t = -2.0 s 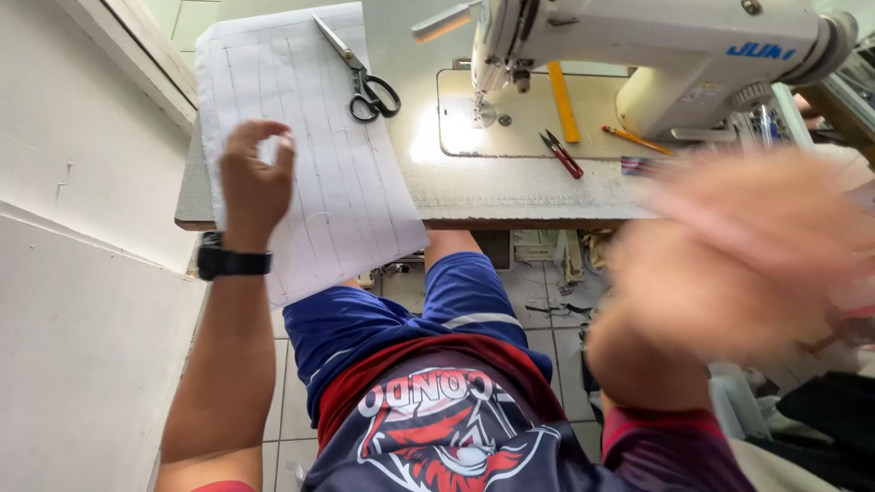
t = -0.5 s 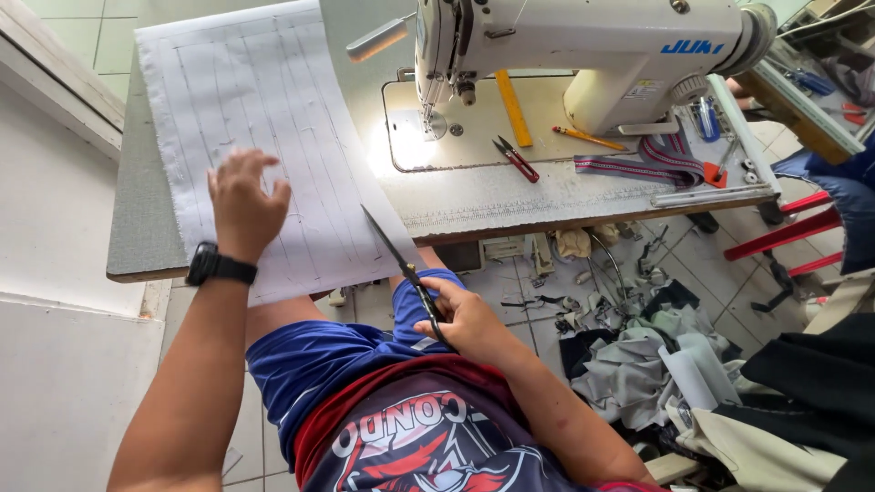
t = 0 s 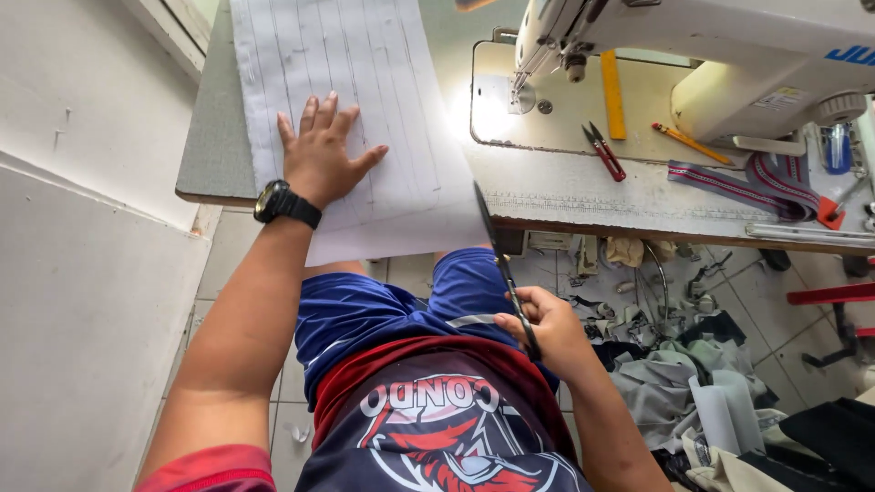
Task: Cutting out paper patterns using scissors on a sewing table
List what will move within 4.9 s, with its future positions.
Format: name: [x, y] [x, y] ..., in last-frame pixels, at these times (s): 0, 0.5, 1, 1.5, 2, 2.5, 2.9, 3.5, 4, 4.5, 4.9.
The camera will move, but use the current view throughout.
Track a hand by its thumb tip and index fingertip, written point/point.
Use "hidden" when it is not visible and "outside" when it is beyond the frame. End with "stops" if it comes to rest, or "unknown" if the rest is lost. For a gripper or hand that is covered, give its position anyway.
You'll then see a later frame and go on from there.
black tailor scissors: [503, 267] [512, 283] [496, 285] [490, 291] [463, 259] [462, 260] [461, 257] [460, 254] [457, 244] [458, 236] [457, 225]
white lined pattern sheet: [355, 116] [351, 133] [326, 155] [317, 151] [319, 162] [322, 163] [325, 165] [326, 179] [327, 194] [326, 202] [324, 220]
left hand: [382, 147]/[357, 111] [402, 143]/[382, 108] [407, 143]/[359, 108] [387, 133]/[315, 91] [393, 136]/[328, 95] [398, 143]/[332, 98] [403, 152]/[338, 109] [415, 181]/[348, 135] [422, 202]/[357, 154] [411, 167]/[365, 147] [424, 201]/[389, 159]
right hand: [499, 320]/[504, 300] [506, 344]/[511, 325] [492, 342]/[496, 321] [486, 352]/[491, 329] [454, 316]/[466, 298] [450, 314]/[463, 302] [447, 308]/[460, 298] [440, 298]/[454, 288] [434, 287]/[452, 274] [439, 279]/[458, 264] [439, 265]/[451, 259]

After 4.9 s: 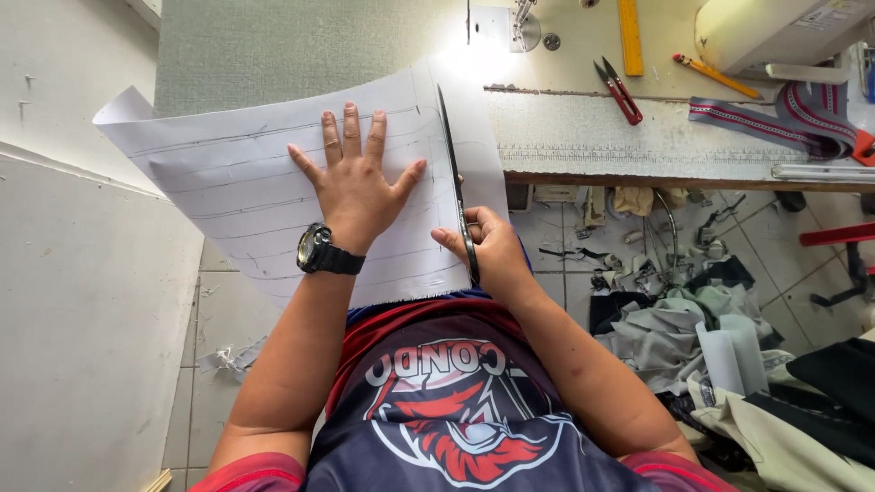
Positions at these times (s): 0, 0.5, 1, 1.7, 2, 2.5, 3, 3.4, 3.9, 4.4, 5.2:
black tailor scissors: [458, 189] [458, 170] [479, 140] [478, 149] [574, 214] [606, 319] [612, 374] [622, 330] [582, 281] [566, 267] [521, 243]
white lined pattern sheet: [314, 189] [317, 195] [280, 186] [276, 116] [279, 112] [286, 106] [290, 101] [285, 67] [284, 73] [286, 60] [294, 60]
short white offcut strip: hidden hidden [496, 131] [570, 109] [616, 220] [589, 307] [624, 369] [640, 338] outside stops
left hand: [421, 162]/[380, 116] [425, 178]/[388, 128] [415, 166]/[386, 132] [403, 134]/[378, 87] [409, 129]/[380, 90] [414, 118]/[384, 77] [406, 113]/[379, 75] [409, 110]/[393, 72] [409, 112]/[369, 73] [406, 112]/[363, 70] [406, 122]/[370, 73]
right hand: [441, 232]/[454, 223] [440, 206]/[453, 205] [460, 199]/[485, 187] [516, 184]/[517, 152] [563, 244]/[591, 225] [588, 310]/[600, 319] [599, 375]/[601, 375] [594, 329]/[609, 344] [560, 293]/[569, 296] [563, 305]/[573, 288] [523, 304]/[528, 276]

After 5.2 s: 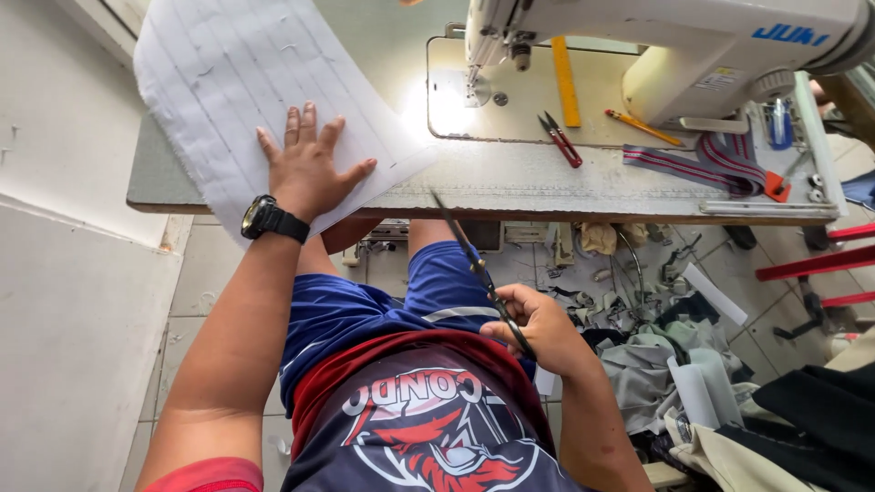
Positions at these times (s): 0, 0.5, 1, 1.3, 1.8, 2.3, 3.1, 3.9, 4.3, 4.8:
black tailor scissors: [481, 271] [478, 243] [452, 262] [433, 274] [458, 269] [416, 260] stops
white lined pattern sheet: [271, 109] [294, 125] [306, 140] [304, 143] [307, 145] [312, 153] [314, 158] [321, 163] [328, 169] [330, 168]
left hand: [372, 162]/[341, 121] [355, 152]/[335, 117] [348, 149]/[342, 121] [347, 149]/[339, 120] [345, 147]/[341, 120] [352, 155]/[347, 128] [352, 156]/[348, 129] [360, 174]/[359, 146] [351, 160]/[344, 132] [356, 167]/[348, 138]
right hand: [485, 328]/[490, 302] [471, 295]/[481, 275] [450, 318]/[458, 269] [436, 327]/[436, 280] [469, 306]/[464, 272] [417, 318]/[422, 266] [416, 318]/[422, 266] stops

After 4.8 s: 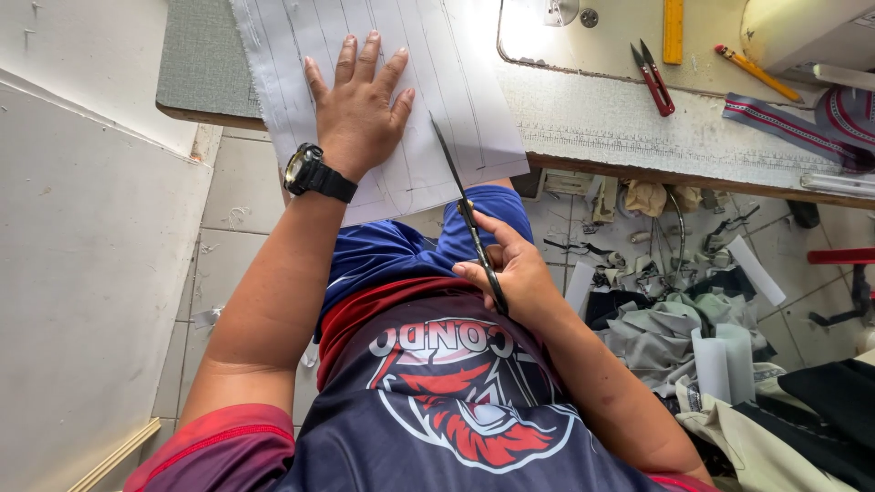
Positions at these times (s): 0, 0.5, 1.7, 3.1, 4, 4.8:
black tailor scissors: [466, 209] [468, 213] [469, 205] [466, 200] [463, 185] [463, 180]
white lined pattern sheet: [380, 89] [384, 98] [389, 133] [392, 134] [389, 145] [394, 147]
left hand: [410, 91]/[404, 53] [418, 113]/[413, 77] [409, 85]/[401, 45] [419, 110]/[411, 73] [409, 65]/[399, 26] [419, 92]/[409, 55]
right hand: [456, 269]/[471, 212] [455, 270]/[469, 215] [451, 269]/[470, 209] [470, 274]/[470, 202] [472, 258]/[467, 189] [451, 248]/[465, 184]

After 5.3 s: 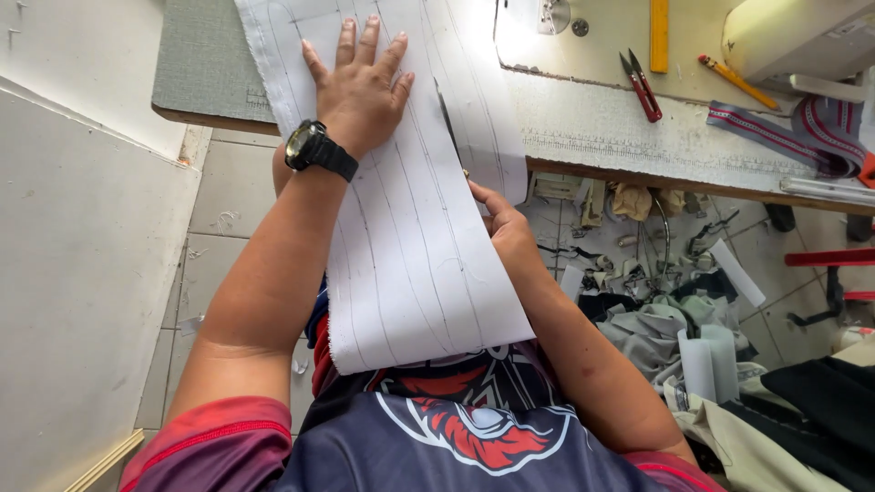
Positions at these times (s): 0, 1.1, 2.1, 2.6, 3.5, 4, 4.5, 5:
black tailor scissors: [454, 144] [461, 157] [455, 130] [461, 142] [463, 122] [450, 102] [453, 4] outside
white lined pattern sheet: [394, 171] [405, 192] [408, 208] [405, 212] [399, 208] [386, 210] [350, 170] [369, 166]
long white pattern strip: hidden hidden hidden hidden [527, 123] [527, 123] [524, 62] [558, 39]
left hand: [412, 73]/[402, 36] [416, 92]/[409, 56] [428, 119]/[420, 83] [430, 126]/[424, 90] [429, 130]/[422, 94] [413, 119]/[407, 85] [360, 83]/[340, 82] [412, 143]/[372, 87]
right hand: [455, 232]/[461, 181] [463, 254]/[472, 200] [456, 220]/[466, 175] [454, 215]/[468, 158] [457, 167]/[459, 123] [446, 143]/[448, 104] [437, 42]/[451, 4] [425, 58]/outside

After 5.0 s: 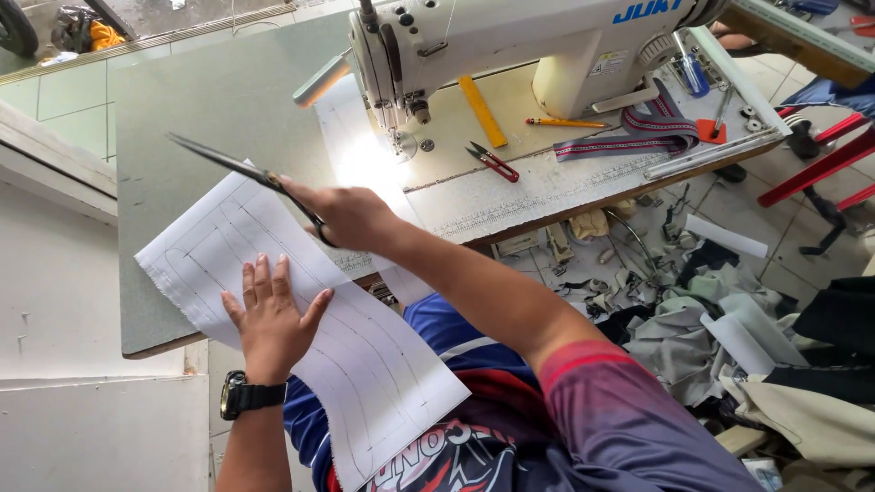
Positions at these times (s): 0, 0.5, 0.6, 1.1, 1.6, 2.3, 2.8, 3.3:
black tailor scissors: [271, 182] [304, 210] [293, 183] [312, 182] [306, 200] [313, 166] [330, 185] [331, 181]
white lined pattern sheet: [304, 321] [304, 321] [309, 318] [276, 260] [269, 252] [259, 247] [258, 237] [254, 236]
long white pattern strip: [372, 184] [332, 202] [332, 189] [300, 141] [310, 142] [344, 122] stops
left hand: [329, 289]/[284, 261] [332, 289]/[284, 260] [345, 278]/[286, 257] [332, 215]/[263, 207] [312, 220]/[273, 207] [284, 222]/[273, 223] [277, 216]/[255, 205] [268, 224]/[225, 212]
right hand: [310, 225]/[282, 176] [359, 231]/[317, 202] [341, 209]/[303, 179] [332, 238]/[323, 181] [353, 238]/[321, 192] [359, 204]/[329, 160] [380, 212]/[348, 176] [393, 208]/[350, 175]

